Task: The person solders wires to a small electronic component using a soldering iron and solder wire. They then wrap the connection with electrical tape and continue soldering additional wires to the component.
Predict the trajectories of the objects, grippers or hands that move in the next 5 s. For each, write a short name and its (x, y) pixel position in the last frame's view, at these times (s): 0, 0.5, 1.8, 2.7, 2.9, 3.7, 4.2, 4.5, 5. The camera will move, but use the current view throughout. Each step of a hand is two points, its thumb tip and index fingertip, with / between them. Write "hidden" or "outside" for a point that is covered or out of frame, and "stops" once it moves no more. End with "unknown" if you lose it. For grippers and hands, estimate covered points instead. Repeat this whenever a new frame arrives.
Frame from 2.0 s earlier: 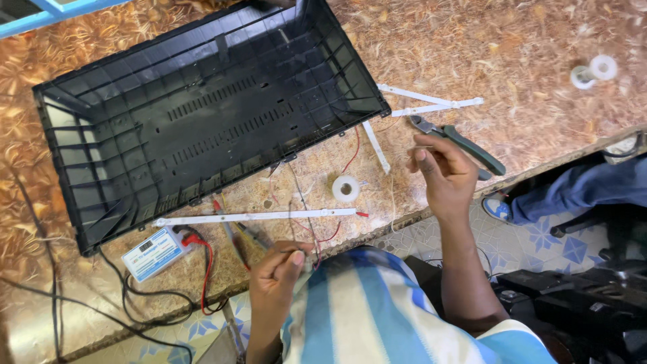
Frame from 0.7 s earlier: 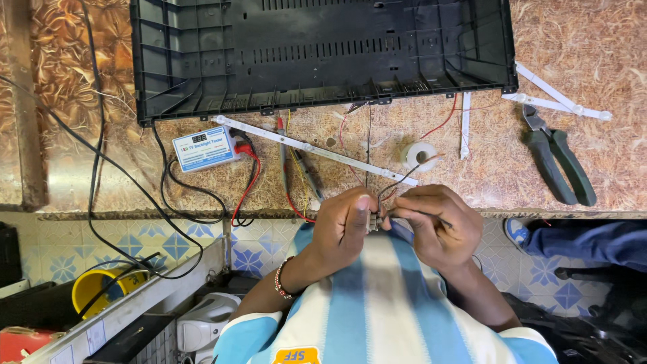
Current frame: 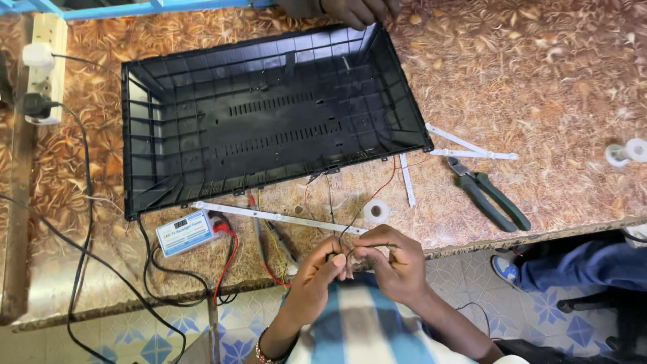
small metal component with two black wires: (347, 261) (340, 257) (329, 249) (349, 262) (349, 261) (332, 258) (325, 262) (317, 258) (325, 252)
small scalpel blade: hidden hidden (394, 206) (394, 206) (394, 206) (394, 206) (404, 201) (412, 197) (406, 236)
left hand: (344, 256)/(347, 271) (345, 254)/(350, 263) (326, 244)/(330, 252) (353, 269)/(351, 254) (355, 266)/(353, 252) (339, 270)/(338, 257) (330, 271)/(332, 257) (324, 265)/(330, 252) (335, 259)/(330, 239)
right hand: (360, 246)/(357, 242) (370, 241)/(368, 230) (465, 226)/(450, 228) (359, 261)/(361, 263) (360, 265)/(361, 259) (399, 211)/(400, 203) (396, 216)/(402, 212) (419, 211)/(418, 194) (413, 248)/(404, 237)

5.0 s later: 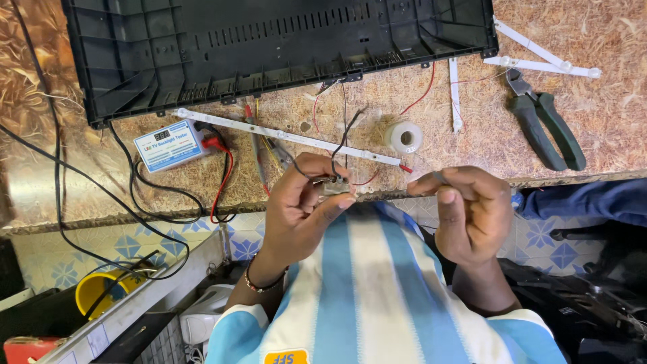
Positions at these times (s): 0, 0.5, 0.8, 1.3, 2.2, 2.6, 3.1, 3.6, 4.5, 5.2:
small metal component with two black wires: (336, 188) (368, 232) (376, 247) (382, 255) (384, 254) (365, 217) (346, 213) (347, 211) (359, 224) (351, 237)
small scalpel blade: (441, 178) (389, 233) (395, 242) (399, 252) (441, 278) (387, 234) (371, 221) (367, 215) (373, 234) (380, 233)
left hand: (347, 198)/(342, 173) (385, 249)/(379, 217) (394, 274)/(384, 231) (395, 283)/(390, 239) (395, 290)/(389, 248) (367, 240)/(368, 203) (330, 214)/(364, 208) (327, 220)/(370, 201) (359, 241)/(374, 213) (356, 251)/(361, 221)
right hand: (447, 193)/(437, 178) (402, 238)/(405, 233) (416, 263)/(407, 245) (416, 265)/(411, 248) (437, 269)/(454, 268) (410, 240)/(407, 231) (396, 229)/(385, 215) (386, 224)/(386, 213) (388, 235)/(387, 241) (407, 246)/(396, 235)

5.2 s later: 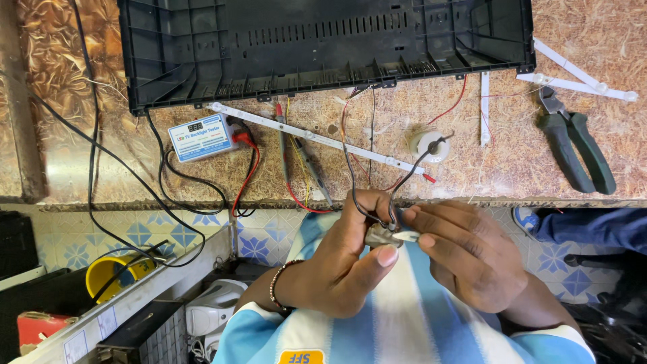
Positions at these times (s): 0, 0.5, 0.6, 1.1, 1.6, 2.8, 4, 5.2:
small metal component with two black wires: (382, 236) (382, 236) (383, 235) (382, 240) (390, 248) (382, 256) (387, 253) (396, 255)
small scalpel blade: (406, 237) (404, 237) (405, 238) (403, 237) (399, 253) (402, 253) (401, 263) (432, 269)
left hand: (388, 250)/(392, 221) (398, 252)/(390, 219) (399, 251)/(391, 220) (395, 254)/(388, 220) (402, 268)/(405, 235) (387, 270)/(397, 254) (391, 269)/(407, 258) (408, 274)/(412, 248)
right hand: (432, 251)/(423, 239) (427, 252)/(421, 240) (425, 251)/(421, 240) (426, 250)/(416, 235) (422, 270)/(418, 253) (422, 265)/(419, 252) (414, 271)/(420, 261) (436, 275)/(437, 262)

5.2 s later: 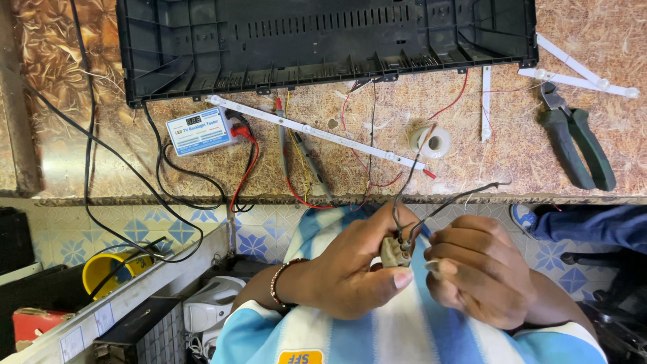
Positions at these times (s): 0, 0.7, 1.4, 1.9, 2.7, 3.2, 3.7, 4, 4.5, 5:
small metal component with two black wires: (395, 252) (392, 241) (437, 184) (416, 178) (409, 181) stops
small scalpel blade: (432, 266) hidden hidden hidden hidden (461, 151) stops
white solder spool: (434, 142) (434, 142) (434, 142) (434, 142) (434, 142) (434, 142) (434, 142) (434, 142) (434, 142) (378, 129)
soldering iron: hidden hidden hidden hidden hidden hidden outside (247, 207) (547, 301) (539, 270)
left hand: (408, 270)/(412, 245) (411, 260)/(392, 220) (400, 210)/(387, 176) (385, 193)/(386, 186) (360, 191)/(363, 192) outside outside (245, 322)/(250, 307) (396, 163)/(408, 129) (391, 145)/(383, 124)
right hand: (436, 272)/(437, 259) (411, 253)/(417, 232) (444, 186)/(453, 184) (415, 184)/(426, 182) (450, 159)/(452, 145) (503, 203)/(493, 197) (386, 247)/(387, 231) (270, 251)/(262, 260) (559, 357)/(555, 310) (554, 313)/(549, 277)

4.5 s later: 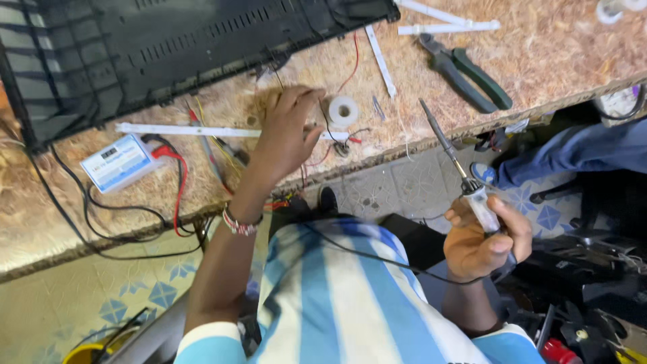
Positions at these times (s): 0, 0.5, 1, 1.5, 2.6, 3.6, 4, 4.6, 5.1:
white solder spool: (344, 110) (286, 99) (310, 178) (313, 165) stops
soldering iron: (477, 200) (472, 183) (450, 198) (432, 197) (420, 196) (415, 192) (414, 190) (422, 194) (416, 188)
left hand: (321, 132)/(320, 97) (303, 111)/(291, 95) (334, 166)/(327, 165) (337, 158)/(330, 154) stops
right hand: (501, 244)/(488, 207) (495, 214)/(484, 187) (460, 201)/(466, 195) (427, 212)/(436, 201) (417, 214)/(424, 200) (409, 207)/(420, 202) (408, 204)/(418, 200) (419, 214)/(426, 200) (410, 202)/(421, 195)

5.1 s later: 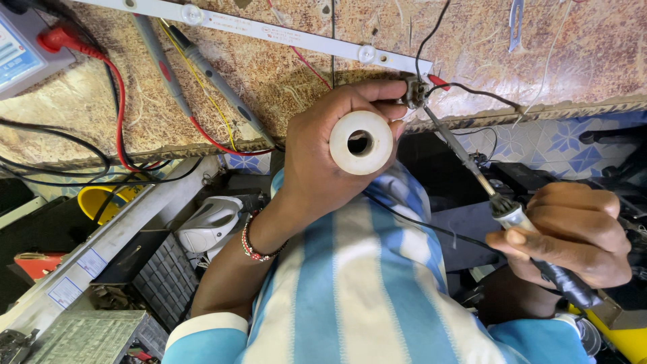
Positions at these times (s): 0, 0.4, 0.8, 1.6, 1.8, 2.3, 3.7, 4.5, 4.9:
small metal component with two black wires: (416, 93) (414, 94) (414, 95) (413, 95) (414, 96) (410, 97) (452, 89) (441, 107) (441, 107)
white solder spool: (361, 143) (361, 141) (361, 141) (361, 142) (362, 143) (353, 145) (372, 155) (218, 228) (150, 182)
soldering iron: (508, 214) (507, 213) (508, 213) (508, 213) (508, 213) (530, 217) (570, 226) (587, 231) (583, 230)
left hand: (403, 131)/(385, 123) (404, 131)/(385, 120) (404, 128)/(387, 119) (405, 131)/(385, 122) (405, 132)/(387, 123) (407, 136)/(385, 121) (434, 148)/(415, 136) (267, 190)/(256, 190) (204, 163)/(199, 148)
right hand: (487, 229)/(515, 233) (487, 232)/(514, 232) (493, 237)/(514, 229) (486, 231)/(518, 236) (489, 228)/(517, 232) (509, 243)/(543, 236) (561, 253)/(584, 238) (585, 264)/(591, 241) (581, 267)/(601, 243)

